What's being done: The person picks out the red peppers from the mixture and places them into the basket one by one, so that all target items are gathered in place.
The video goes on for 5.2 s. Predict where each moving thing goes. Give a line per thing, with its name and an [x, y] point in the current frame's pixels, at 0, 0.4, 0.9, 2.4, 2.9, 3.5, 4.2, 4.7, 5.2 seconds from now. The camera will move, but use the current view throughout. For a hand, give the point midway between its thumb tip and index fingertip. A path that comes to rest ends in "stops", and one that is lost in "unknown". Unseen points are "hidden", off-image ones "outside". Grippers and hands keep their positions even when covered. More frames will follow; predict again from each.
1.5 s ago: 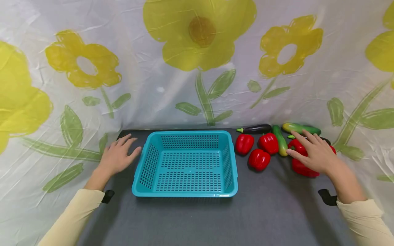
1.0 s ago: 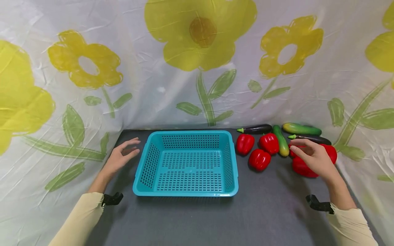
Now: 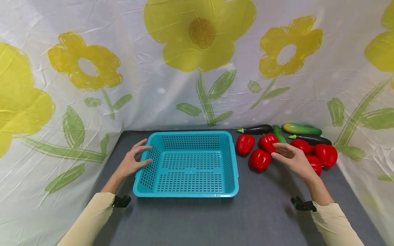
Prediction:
red bell pepper: [260, 161] [260, 161] [260, 161] [260, 161] [261, 158] [252, 145] [241, 136] [228, 132] [213, 131]
right hand: [265, 150] [261, 150] [255, 151] [250, 155] [252, 152] [244, 141] [234, 133] [221, 129] [207, 127]

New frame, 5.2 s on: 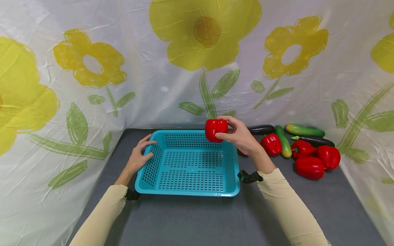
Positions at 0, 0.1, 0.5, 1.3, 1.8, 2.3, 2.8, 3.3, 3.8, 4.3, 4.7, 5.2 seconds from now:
red bell pepper: [216, 131] [213, 130] [198, 130] [181, 139] [176, 148] [177, 153] stops
right hand: [210, 127] [207, 127] [193, 126] [176, 135] [171, 143] [171, 148] [172, 149] [174, 148] [181, 143] [191, 136] [204, 133] [222, 132]

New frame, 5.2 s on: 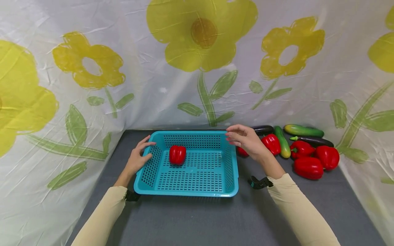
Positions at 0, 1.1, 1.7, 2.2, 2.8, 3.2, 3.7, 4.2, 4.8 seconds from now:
right hand: [221, 132] [252, 145] [252, 145] [246, 143] [239, 140] [239, 140] [238, 142] [241, 142] [247, 139]

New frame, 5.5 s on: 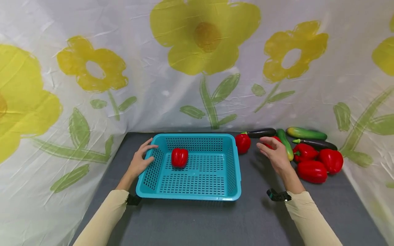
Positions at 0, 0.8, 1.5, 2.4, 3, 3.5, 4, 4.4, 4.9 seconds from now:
red bell pepper: [243, 143] [243, 143] [246, 141] [259, 142] [251, 139] [237, 139] [230, 133] [226, 134] [216, 136]
right hand: [250, 141] [237, 137] [239, 137] [253, 136] [248, 137] [233, 137] [226, 130] [222, 132] [210, 132]

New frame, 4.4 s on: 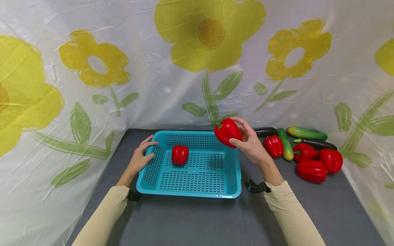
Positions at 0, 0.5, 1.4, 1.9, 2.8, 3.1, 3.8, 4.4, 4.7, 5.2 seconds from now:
red bell pepper: [228, 133] [218, 134] [200, 140] [198, 144] [197, 152] [196, 154] stops
right hand: [223, 130] [211, 130] [195, 135] [192, 140] [191, 146] [191, 149] [192, 147] [198, 141] [203, 141] [215, 140]

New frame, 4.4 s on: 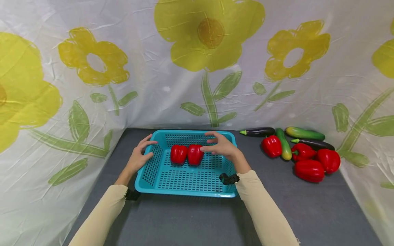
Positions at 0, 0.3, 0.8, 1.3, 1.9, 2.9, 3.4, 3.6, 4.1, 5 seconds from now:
right hand: [197, 141] [202, 140] [214, 139] [225, 139] [241, 143] [264, 145] [265, 142] [265, 140] [261, 139] [261, 140]

